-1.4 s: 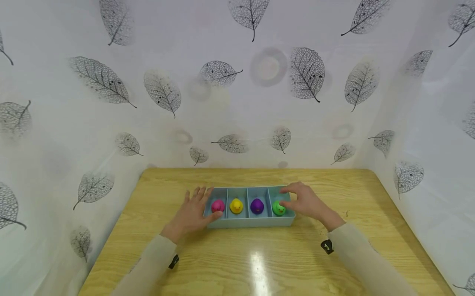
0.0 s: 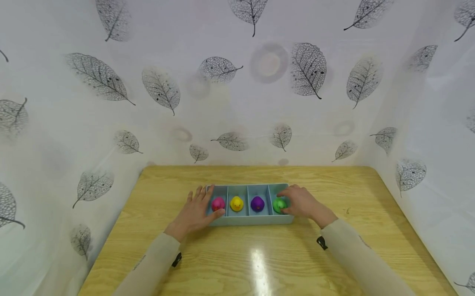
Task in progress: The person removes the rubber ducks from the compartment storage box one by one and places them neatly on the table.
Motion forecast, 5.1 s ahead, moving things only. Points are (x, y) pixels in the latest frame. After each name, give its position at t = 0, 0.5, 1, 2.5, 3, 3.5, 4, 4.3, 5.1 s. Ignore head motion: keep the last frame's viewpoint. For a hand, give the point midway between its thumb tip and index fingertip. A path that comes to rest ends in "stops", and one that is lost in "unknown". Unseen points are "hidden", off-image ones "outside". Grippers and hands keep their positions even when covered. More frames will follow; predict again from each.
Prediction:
green rubber duck: (280, 205) (280, 205) (279, 204) (282, 196) (288, 191) (298, 191) (308, 193) (311, 196) (314, 200)
right hand: (279, 205) (279, 206) (278, 206) (281, 197) (286, 193) (296, 192) (307, 195) (310, 197) (312, 201)

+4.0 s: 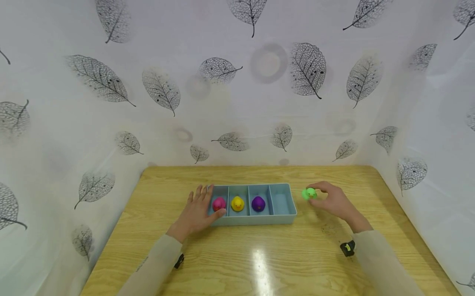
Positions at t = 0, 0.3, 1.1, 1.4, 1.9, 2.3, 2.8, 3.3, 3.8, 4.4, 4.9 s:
green rubber duck: (309, 193) (311, 195) (315, 200) (314, 202) stops
right hand: (308, 195) (311, 197) (313, 200) (312, 202) (312, 202) (312, 203) (312, 201) (308, 188) (290, 186) (275, 192) (268, 196)

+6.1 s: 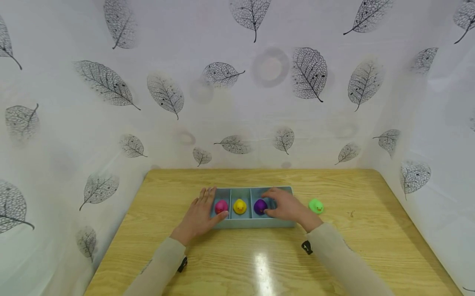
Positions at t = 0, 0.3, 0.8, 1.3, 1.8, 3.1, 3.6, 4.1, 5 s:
purple rubber duck: (260, 207) (260, 207) (260, 207) (260, 206) (260, 206) (264, 197) (274, 191) (286, 191) (320, 192)
right hand: (263, 205) (263, 206) (261, 207) (260, 207) (259, 207) (263, 199) (273, 194) (284, 192) (320, 191)

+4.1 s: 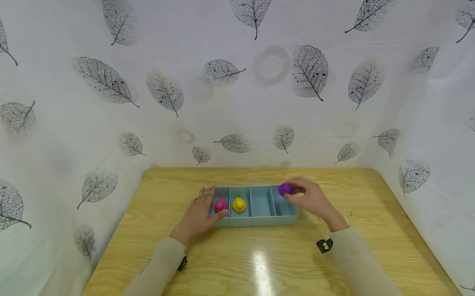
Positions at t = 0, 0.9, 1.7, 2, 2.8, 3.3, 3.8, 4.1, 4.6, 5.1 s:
purple rubber duck: (286, 190) (320, 191) (338, 198) (340, 199) (335, 204) stops
right hand: (284, 191) (320, 190) (337, 198) (339, 200) (335, 205) (333, 204) (333, 204) (333, 204) (340, 195) (326, 182)

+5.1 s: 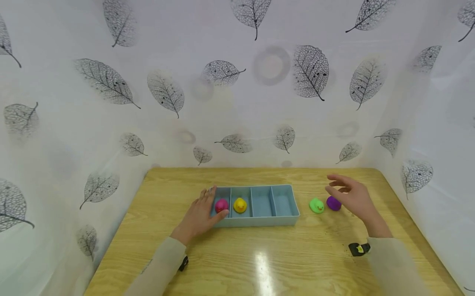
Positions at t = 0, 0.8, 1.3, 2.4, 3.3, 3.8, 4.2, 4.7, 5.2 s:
right hand: (327, 183) (287, 188) (267, 193) (248, 201) (241, 204) (239, 205) stops

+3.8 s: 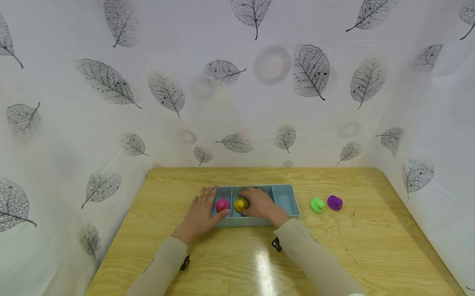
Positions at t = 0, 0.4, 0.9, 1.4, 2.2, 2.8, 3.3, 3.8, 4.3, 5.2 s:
yellow rubber duck: (241, 205) (241, 205) (240, 205) (241, 204) (243, 198) (249, 190) (264, 190) (283, 187) (305, 188) (337, 189)
right hand: (240, 205) (239, 205) (239, 206) (239, 206) (242, 200) (246, 191) (261, 191) (281, 188) (303, 188) (335, 188)

